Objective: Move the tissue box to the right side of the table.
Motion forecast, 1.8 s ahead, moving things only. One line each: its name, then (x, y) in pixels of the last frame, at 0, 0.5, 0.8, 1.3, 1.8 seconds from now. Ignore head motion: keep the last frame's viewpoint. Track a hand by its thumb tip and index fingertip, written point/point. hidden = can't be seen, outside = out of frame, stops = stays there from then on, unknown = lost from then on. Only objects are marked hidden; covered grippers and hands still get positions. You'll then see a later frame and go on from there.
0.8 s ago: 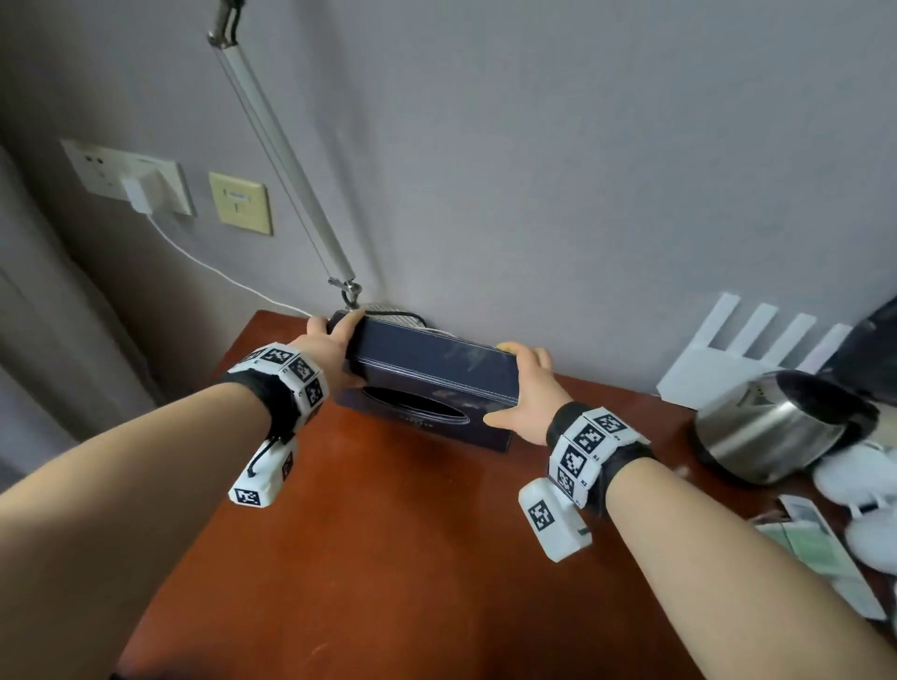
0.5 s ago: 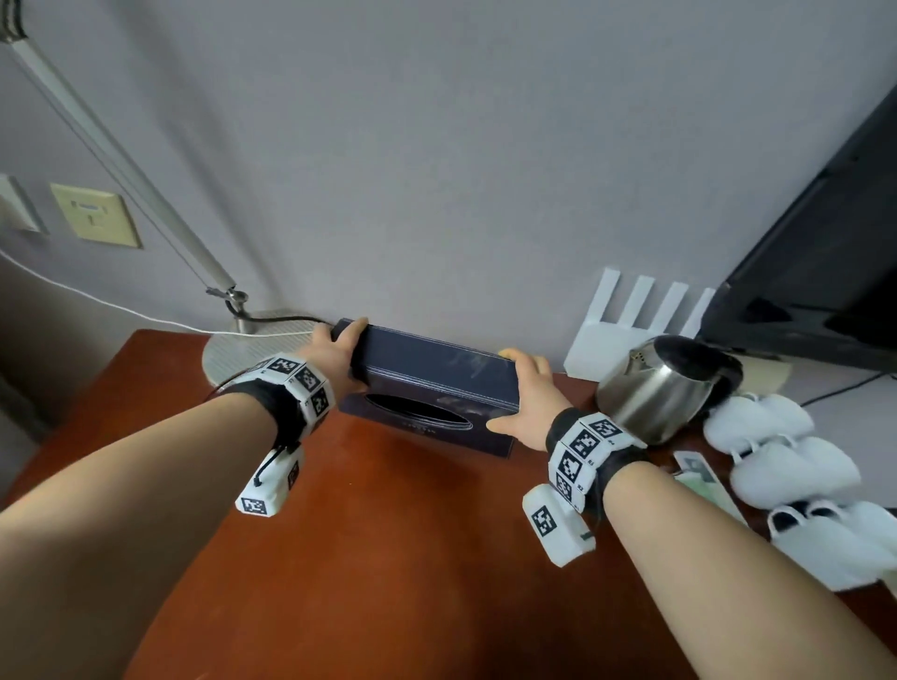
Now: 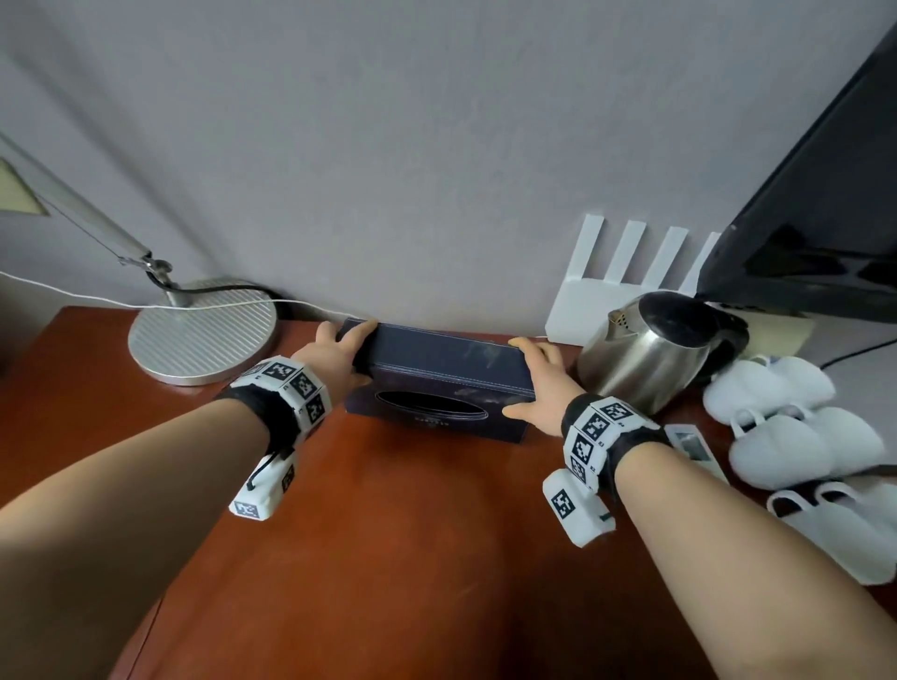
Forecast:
dark blue tissue box: (439, 381) (443, 366) (443, 353) (447, 349) (454, 357)
left hand: (367, 380)/(365, 320) (375, 361)/(376, 313) (373, 354)/(376, 301) (376, 348)/(377, 304) (386, 364)/(387, 323)
right hand: (505, 410)/(506, 345) (515, 383)/(520, 332) (516, 356)/(526, 323) (513, 355)/(526, 326) (498, 391)/(510, 340)

